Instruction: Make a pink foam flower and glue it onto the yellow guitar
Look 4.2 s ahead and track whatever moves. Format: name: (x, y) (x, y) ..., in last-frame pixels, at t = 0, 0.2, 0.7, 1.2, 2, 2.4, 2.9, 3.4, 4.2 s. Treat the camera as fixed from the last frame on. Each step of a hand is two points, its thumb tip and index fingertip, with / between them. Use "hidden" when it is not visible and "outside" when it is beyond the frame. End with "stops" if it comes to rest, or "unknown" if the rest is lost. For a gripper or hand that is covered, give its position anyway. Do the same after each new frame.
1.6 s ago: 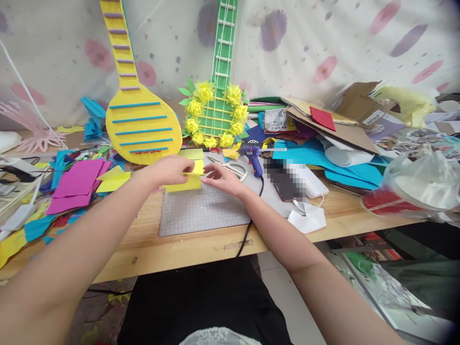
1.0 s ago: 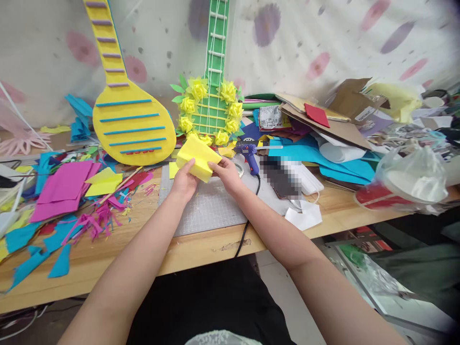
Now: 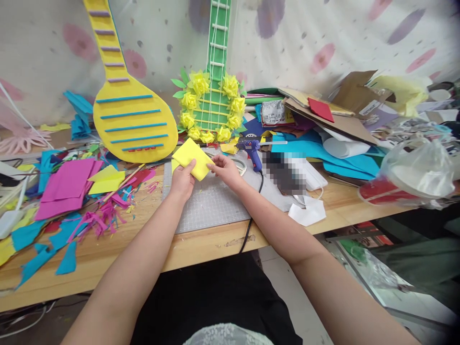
white-handled scissors: (238, 162) (238, 162) (238, 162) (238, 162) (226, 151) (218, 164) (218, 169) stops
folded yellow sheet: (193, 158) (194, 159) (201, 161) (200, 160) (170, 155) stops
left hand: (195, 158)/(195, 155) (194, 156)/(197, 154) (200, 158)/(204, 158) (205, 163)/(201, 162) (171, 160)/(171, 149) (169, 160)/(167, 151) stops
right hand: (206, 164)/(211, 164) (207, 162)/(212, 163) (205, 167)/(208, 159) (207, 164)/(210, 161) (227, 162)/(226, 162) (226, 151)/(216, 179) stops

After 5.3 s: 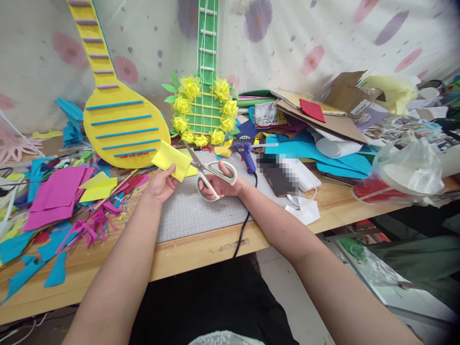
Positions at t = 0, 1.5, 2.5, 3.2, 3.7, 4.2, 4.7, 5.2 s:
white-handled scissors: (206, 172) (206, 171) (207, 170) (207, 170) (208, 169) (207, 168) (208, 168) (218, 160)
folded yellow sheet: (172, 160) (179, 164) (183, 166) (184, 166) (185, 166) (185, 166) (188, 167) (196, 194)
left hand: (175, 164)/(171, 154) (184, 168)/(182, 157) (188, 170)/(187, 161) (190, 170)/(188, 165) (193, 170)/(190, 163) (189, 170)/(189, 163) (195, 172)/(193, 166) (197, 198)/(197, 195)
right hand: (217, 157)/(202, 186) (215, 157)/(207, 182) (216, 156)/(207, 182) (217, 156)/(207, 183) (219, 155)/(206, 181) stops

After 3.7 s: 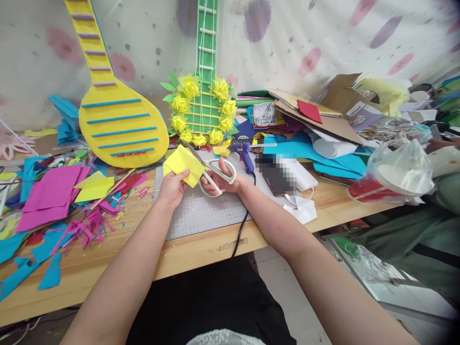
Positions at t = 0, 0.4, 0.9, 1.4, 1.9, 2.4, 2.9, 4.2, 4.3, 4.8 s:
white-handled scissors: (207, 169) (206, 167) (207, 168) (217, 160) (226, 152) (221, 154) (213, 174) stops
folded yellow sheet: (184, 166) (184, 166) (187, 167) (195, 194) (197, 166) (182, 163) (163, 164) stops
left hand: (191, 169)/(189, 163) (188, 170)/(187, 163) (194, 172)/(192, 166) (195, 198)/(196, 194) (188, 165)/(191, 159) (183, 164)/(180, 158) (164, 167)/(163, 159) stops

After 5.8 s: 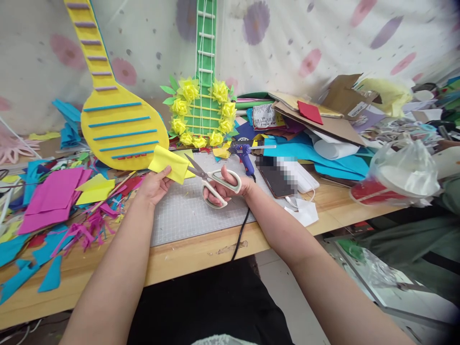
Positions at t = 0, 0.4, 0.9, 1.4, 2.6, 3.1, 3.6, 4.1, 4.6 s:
folded yellow sheet: (169, 164) (173, 165) (176, 164) (175, 164) (182, 168) (187, 170) (186, 170) (188, 171) (192, 173)
left hand: (171, 167)/(169, 157) (176, 166)/(172, 156) (180, 166)/(175, 157) (176, 168)/(173, 157) (183, 171)/(182, 165) (188, 173)/(188, 168) (188, 173)/(187, 168) (189, 174)/(188, 168) (195, 175)/(192, 171)
right hand: (219, 164)/(206, 199) (224, 163)/(209, 196) (224, 165)/(207, 192) (219, 159)/(210, 186) (220, 158)/(211, 186) (222, 158)/(210, 186) (220, 158)/(210, 185) (218, 157)/(211, 182) (216, 157)/(206, 181)

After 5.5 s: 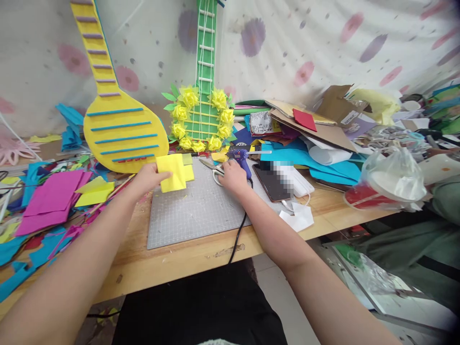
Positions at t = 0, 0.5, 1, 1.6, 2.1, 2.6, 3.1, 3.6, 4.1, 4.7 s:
folded yellow sheet: (171, 172) (190, 183) (186, 185) (178, 188) (172, 181) (138, 175) (138, 176) (173, 176) (177, 172) (183, 175)
left hand: (173, 174)/(171, 169) (190, 184)/(188, 180) (179, 186)/(179, 182) (174, 182)/(176, 185) (164, 179)/(168, 185) (136, 177)/(132, 173) (141, 177)/(139, 160) (175, 176)/(179, 166) (169, 159)/(175, 152) (179, 180)/(180, 177)
right hand: (219, 174)/(221, 167) (201, 176)/(200, 171) (196, 184)/(199, 176) (173, 191)/(183, 184) (181, 187)/(183, 188) (195, 157)/(190, 156) (188, 154)/(186, 153) (183, 168)/(183, 161) (190, 169)/(193, 162) (194, 169)/(193, 160)

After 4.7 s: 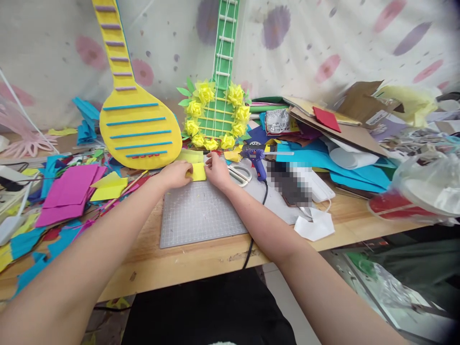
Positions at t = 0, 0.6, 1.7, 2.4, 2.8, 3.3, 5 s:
folded yellow sheet: (195, 172) (192, 172) (191, 166) (192, 180) (189, 182) (193, 185) (206, 175)
bright yellow rectangle: (197, 173) (194, 173) (192, 168) (192, 182) (190, 184) (193, 187) (207, 177)
thin pale yellow sheet: (192, 156) hidden (177, 153) (179, 157) (179, 160) (184, 162) (102, 164)
right hand: (206, 167)/(205, 158) (206, 171)/(207, 162) (205, 171)/(203, 159) (192, 176)/(195, 167) (194, 168)/(194, 168) (197, 173)/(198, 169) (213, 166)/(212, 158)

